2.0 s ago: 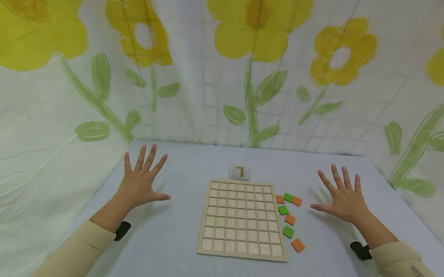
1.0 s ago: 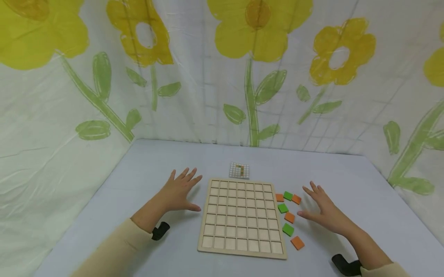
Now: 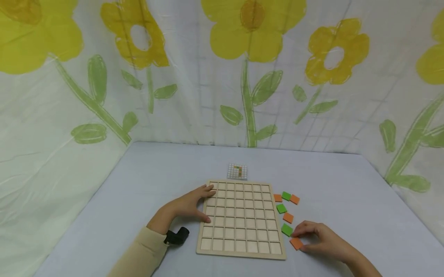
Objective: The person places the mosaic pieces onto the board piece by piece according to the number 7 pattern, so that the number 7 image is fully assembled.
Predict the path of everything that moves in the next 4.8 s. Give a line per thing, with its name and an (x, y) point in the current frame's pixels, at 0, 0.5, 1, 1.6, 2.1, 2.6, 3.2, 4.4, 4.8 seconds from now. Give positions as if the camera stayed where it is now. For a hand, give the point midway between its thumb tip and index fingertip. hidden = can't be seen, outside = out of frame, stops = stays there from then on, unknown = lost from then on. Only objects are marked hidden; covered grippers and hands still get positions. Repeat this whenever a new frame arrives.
orange square mosaic tile: (296, 243) (297, 244) (296, 241) (277, 214) (251, 201) (236, 195) (226, 192) (230, 193) (230, 193)
right hand: (292, 243) (295, 244) (295, 242) (274, 216) (249, 202) (233, 195) (223, 193) (228, 194) (228, 194)

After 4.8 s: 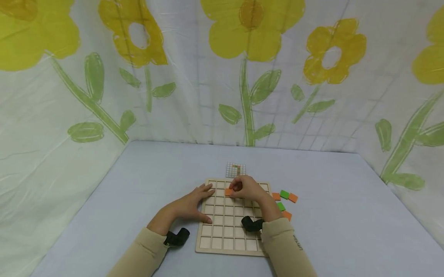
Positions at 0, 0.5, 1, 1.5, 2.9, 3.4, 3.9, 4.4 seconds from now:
right hand: (226, 193) (229, 187) (247, 188) (271, 203) (286, 230) (285, 231) (285, 231) (285, 227)

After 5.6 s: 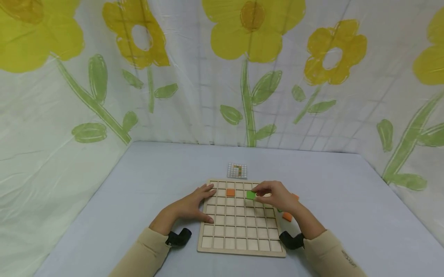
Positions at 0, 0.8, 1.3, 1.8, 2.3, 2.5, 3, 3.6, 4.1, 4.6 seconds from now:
green square mosaic tile: (251, 195) (239, 190) stops
right hand: (250, 197) (238, 191) (238, 194) (238, 193) (251, 188) (259, 190) (275, 198) (284, 210) (285, 215) (285, 216)

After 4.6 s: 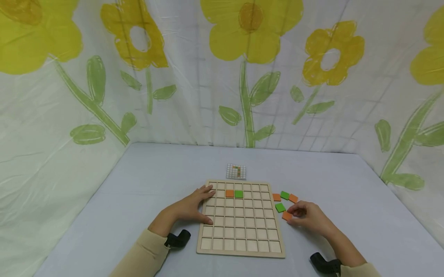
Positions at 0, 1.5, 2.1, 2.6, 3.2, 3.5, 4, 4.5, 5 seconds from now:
orange square mosaic tile: (287, 216) (259, 195) (249, 191) stops
right hand: (284, 217) (258, 196) (247, 193) (244, 195) (245, 195) (245, 195) (248, 192) (264, 194) (274, 203)

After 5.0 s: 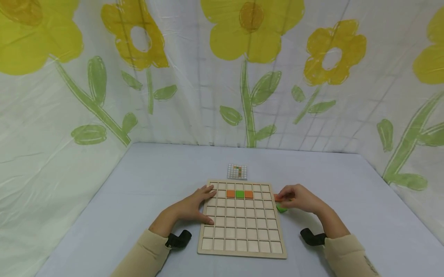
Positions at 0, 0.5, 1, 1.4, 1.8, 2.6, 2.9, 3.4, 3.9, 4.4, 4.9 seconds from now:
green square mosaic tile: (282, 209) (281, 208) (281, 208) (282, 208) (282, 208) (267, 201) (259, 200) (251, 200) stops
right hand: (275, 203) (279, 208) (279, 209) (279, 209) (280, 209) (266, 201) (258, 200) (249, 202) stops

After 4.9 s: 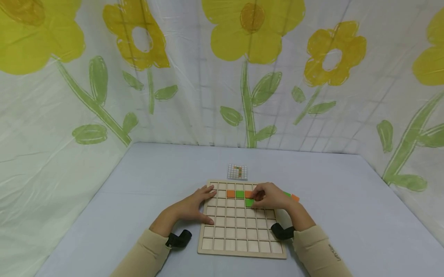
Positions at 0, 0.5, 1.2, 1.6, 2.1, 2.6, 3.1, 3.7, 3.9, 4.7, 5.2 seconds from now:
orange square mosaic tile: (296, 198) (296, 198) (296, 198) (296, 198) (295, 199) (295, 199) (295, 198) (283, 196) (277, 198) (259, 204) (252, 208)
right hand: (248, 203) (263, 191) (288, 189) (294, 196) (292, 200) (293, 201) (293, 200) (282, 198) (276, 199) (256, 204) (249, 209)

